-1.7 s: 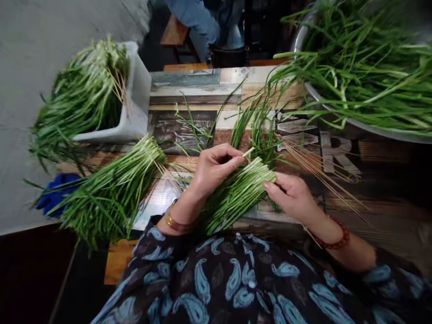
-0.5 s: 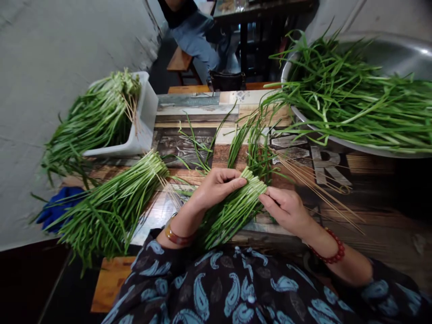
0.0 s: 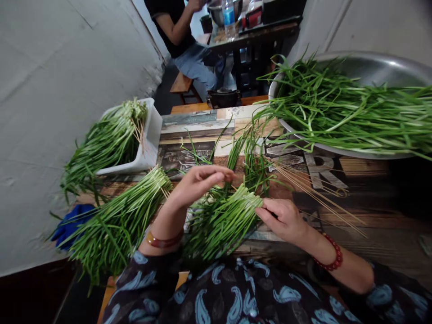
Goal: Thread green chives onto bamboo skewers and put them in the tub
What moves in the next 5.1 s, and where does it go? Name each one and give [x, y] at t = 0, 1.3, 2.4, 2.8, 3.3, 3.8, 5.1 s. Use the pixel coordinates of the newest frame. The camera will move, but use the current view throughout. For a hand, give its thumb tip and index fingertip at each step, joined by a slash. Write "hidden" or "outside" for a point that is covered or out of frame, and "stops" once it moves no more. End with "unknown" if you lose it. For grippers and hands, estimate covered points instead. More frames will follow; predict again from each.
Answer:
bunch of chives on a bamboo skewer: [229, 216] [232, 221] [236, 214] [236, 212] [237, 211] stops
single green chive stalk: hidden [222, 156] [235, 167] [226, 167] [234, 174] [236, 176] [237, 177]
left hand: [229, 176]/[235, 176] [219, 158]/[221, 156] [237, 171]/[235, 173] [229, 170]/[230, 170] [235, 177]/[234, 180] [237, 179]/[237, 181] [238, 179]/[238, 181]

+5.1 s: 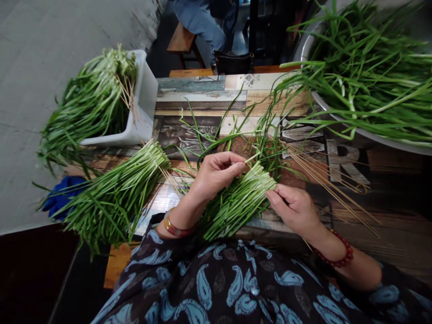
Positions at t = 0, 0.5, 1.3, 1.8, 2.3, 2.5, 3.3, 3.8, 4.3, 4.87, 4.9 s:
left hand: [248, 164]/[247, 166] [251, 168]/[245, 174] [258, 181]/[250, 187] [259, 181]/[255, 183] [256, 173]/[254, 175] [257, 173]/[254, 175] [255, 174]/[254, 176] [258, 179]/[255, 183] [258, 180]/[255, 186] [254, 183]/[252, 176] [254, 183]/[251, 181]
right hand: [267, 192]/[278, 210] [267, 192]/[276, 209] [268, 192]/[266, 162] [267, 189]/[262, 170] [269, 191]/[263, 179] [268, 191]/[263, 179] [269, 192]/[263, 179] [267, 191]/[262, 179] [265, 192]/[263, 172] [275, 188]/[266, 188] [276, 188]/[267, 188]

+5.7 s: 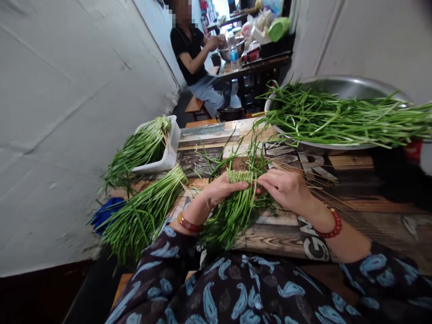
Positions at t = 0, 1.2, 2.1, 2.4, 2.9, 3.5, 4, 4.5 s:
bunch of chives on a bamboo skewer: [235, 203] [228, 230] [227, 226] [227, 215] [241, 203] [245, 198] stops
left hand: [249, 187]/[257, 184] [229, 206]/[233, 216] [234, 211]/[238, 207] [226, 211]/[230, 205] [225, 161]/[231, 156] [241, 154]/[242, 154] [239, 165]/[239, 167] [236, 167]/[237, 169]
right hand: [261, 182]/[260, 187] [253, 210]/[252, 214] [248, 199]/[250, 205] [251, 187]/[252, 193] [262, 177]/[265, 182] [268, 178]/[268, 183] [264, 181]/[263, 180] [262, 186]/[259, 186]

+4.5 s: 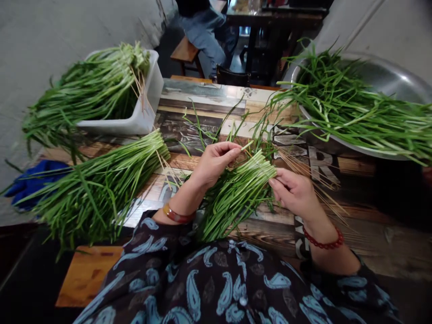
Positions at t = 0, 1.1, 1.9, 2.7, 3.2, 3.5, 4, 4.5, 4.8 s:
bunch of chives on a bamboo skewer: [241, 189] [240, 189] [237, 191] [236, 190] [236, 190] [238, 191] [245, 187] [246, 183] [235, 202]
left hand: [244, 151]/[243, 153] [244, 151]/[240, 153] [244, 153]/[240, 157] [248, 158]/[247, 159] [248, 162]/[239, 168] [252, 177]/[249, 171] [246, 174]/[246, 165] [209, 150]/[207, 95] [224, 173]/[248, 149]
right hand: [270, 181]/[264, 179] [269, 182]/[260, 182] [266, 183]/[260, 183] [263, 180]/[257, 180] [276, 174]/[269, 174] [277, 172]/[270, 173] [318, 159]/[303, 158] [386, 168]/[352, 168] [361, 175]/[331, 177]

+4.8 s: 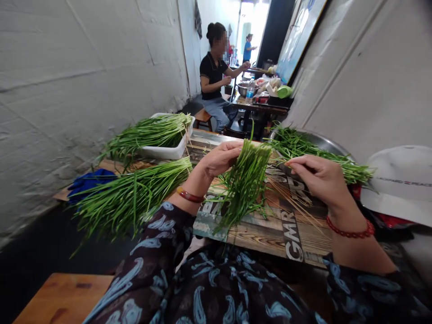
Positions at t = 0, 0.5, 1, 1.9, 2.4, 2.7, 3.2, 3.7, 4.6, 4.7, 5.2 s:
bunch of chives on a bamboo skewer: [246, 177] [249, 176] [257, 162] hidden hidden [250, 197] [240, 195] stops
single green chive stalk: hidden hidden hidden hidden [247, 190] [240, 161] [244, 163] [245, 165] stops
left hand: [247, 152]/[252, 154] [239, 146]/[235, 150] [235, 151]/[235, 137] [242, 180]/[247, 183] [245, 196]/[244, 199] [243, 160]/[239, 162] [246, 162]/[243, 165] [247, 165]/[244, 168] stops
right hand: [292, 163]/[285, 167] [292, 167]/[286, 168] [306, 159]/[299, 159] unknown

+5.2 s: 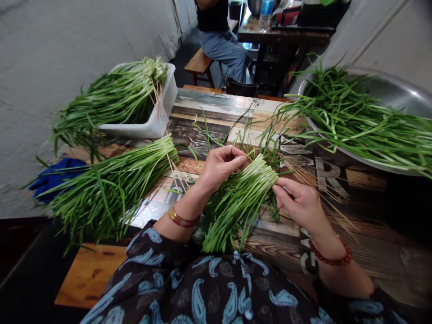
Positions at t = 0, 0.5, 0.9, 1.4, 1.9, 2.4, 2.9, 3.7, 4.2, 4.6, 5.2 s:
bunch of chives on a bamboo skewer: [243, 194] [243, 195] [242, 195] [243, 194] [243, 195] [244, 194] [265, 192] [266, 198] [260, 196] [258, 194] [254, 191]
single green chive stalk: hidden hidden hidden hidden hidden hidden hidden hidden [238, 143] [253, 139] [260, 150]
left hand: [249, 159]/[246, 161] [252, 162]/[251, 166] [252, 162]/[248, 164] [248, 158]/[245, 161] [248, 159]/[245, 161] [252, 164]/[254, 170] [235, 148]/[239, 155] [234, 144]/[237, 144] [234, 143]/[236, 145] [256, 146]/[254, 145] [263, 153]/[262, 153]
right hand: [275, 187]/[267, 188] [273, 187]/[269, 189] [273, 187]/[268, 188] [273, 187]/[268, 189] [274, 187]/[269, 189] [277, 187]/[272, 188] [314, 186]/[309, 188] [313, 188]/[309, 189] [307, 186]/[299, 186] [302, 185]/[295, 185] [291, 187]/[284, 187]

